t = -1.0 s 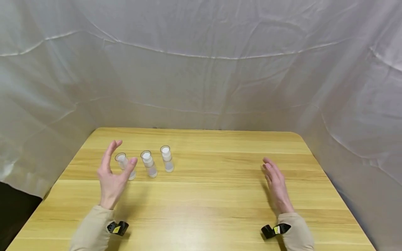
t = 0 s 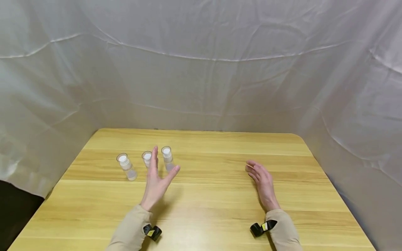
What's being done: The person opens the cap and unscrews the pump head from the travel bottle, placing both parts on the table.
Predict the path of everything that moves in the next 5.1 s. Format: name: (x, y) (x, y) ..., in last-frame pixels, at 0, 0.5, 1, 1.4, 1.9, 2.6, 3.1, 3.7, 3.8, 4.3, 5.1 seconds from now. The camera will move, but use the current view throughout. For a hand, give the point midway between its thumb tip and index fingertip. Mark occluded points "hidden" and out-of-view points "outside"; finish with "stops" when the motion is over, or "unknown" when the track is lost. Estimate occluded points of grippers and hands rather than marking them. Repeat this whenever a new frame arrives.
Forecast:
clear travel bottle body: (170, 166) (170, 166) (170, 166) (170, 166) (170, 166) (181, 171) (196, 179) (204, 186) stops
white pump head: (167, 154) (167, 154) (167, 154) (167, 154) (168, 154) (180, 160) (195, 168) (204, 175) stops
clear plastic cap: (166, 151) (166, 151) (166, 151) (166, 151) (167, 151) (180, 158) (195, 166) (204, 173) stops
left hand: (168, 157) (170, 157) (172, 159) (175, 160) (176, 162) (189, 169) (203, 178) (212, 186) stops
right hand: (253, 163) (250, 165) (250, 167) (249, 167) (249, 167) (249, 167) (248, 167) (245, 169) (243, 170) (228, 173) (210, 177)

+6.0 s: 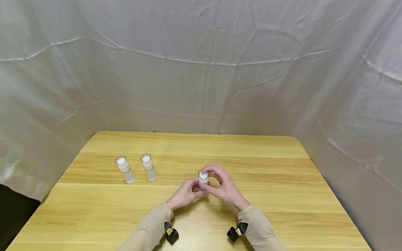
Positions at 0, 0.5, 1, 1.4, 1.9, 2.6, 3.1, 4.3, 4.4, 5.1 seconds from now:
clear plastic cap: (203, 175) (203, 175) (203, 175) (203, 174) (207, 168) (230, 156) (242, 158) (243, 165) stops
right hand: (202, 180) (202, 179) (202, 179) (202, 178) (206, 172) (228, 158) (240, 158) (243, 161) stops

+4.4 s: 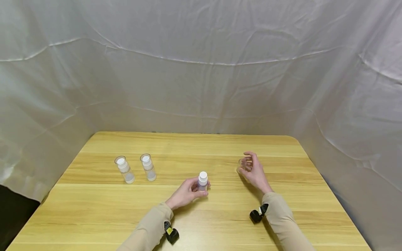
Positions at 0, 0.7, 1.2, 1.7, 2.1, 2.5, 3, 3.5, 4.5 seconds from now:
right hand: (243, 161) (242, 163) (235, 158) (208, 170) (202, 178) stops

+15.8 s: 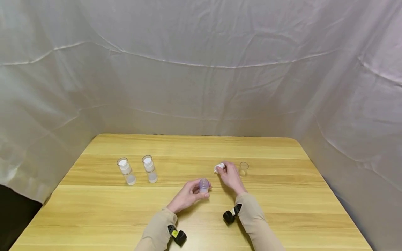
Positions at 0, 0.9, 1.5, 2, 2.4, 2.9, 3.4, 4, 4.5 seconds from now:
clear travel bottle body: (203, 187) (204, 187) (203, 187) (204, 186) (203, 181) (200, 165) (201, 161) stops
left hand: (212, 190) (211, 190) (212, 190) (212, 190) (211, 183) (207, 166) (207, 161) stops
right hand: (219, 167) (222, 164) (221, 167) (221, 169) (222, 169) (222, 170) (219, 174) stops

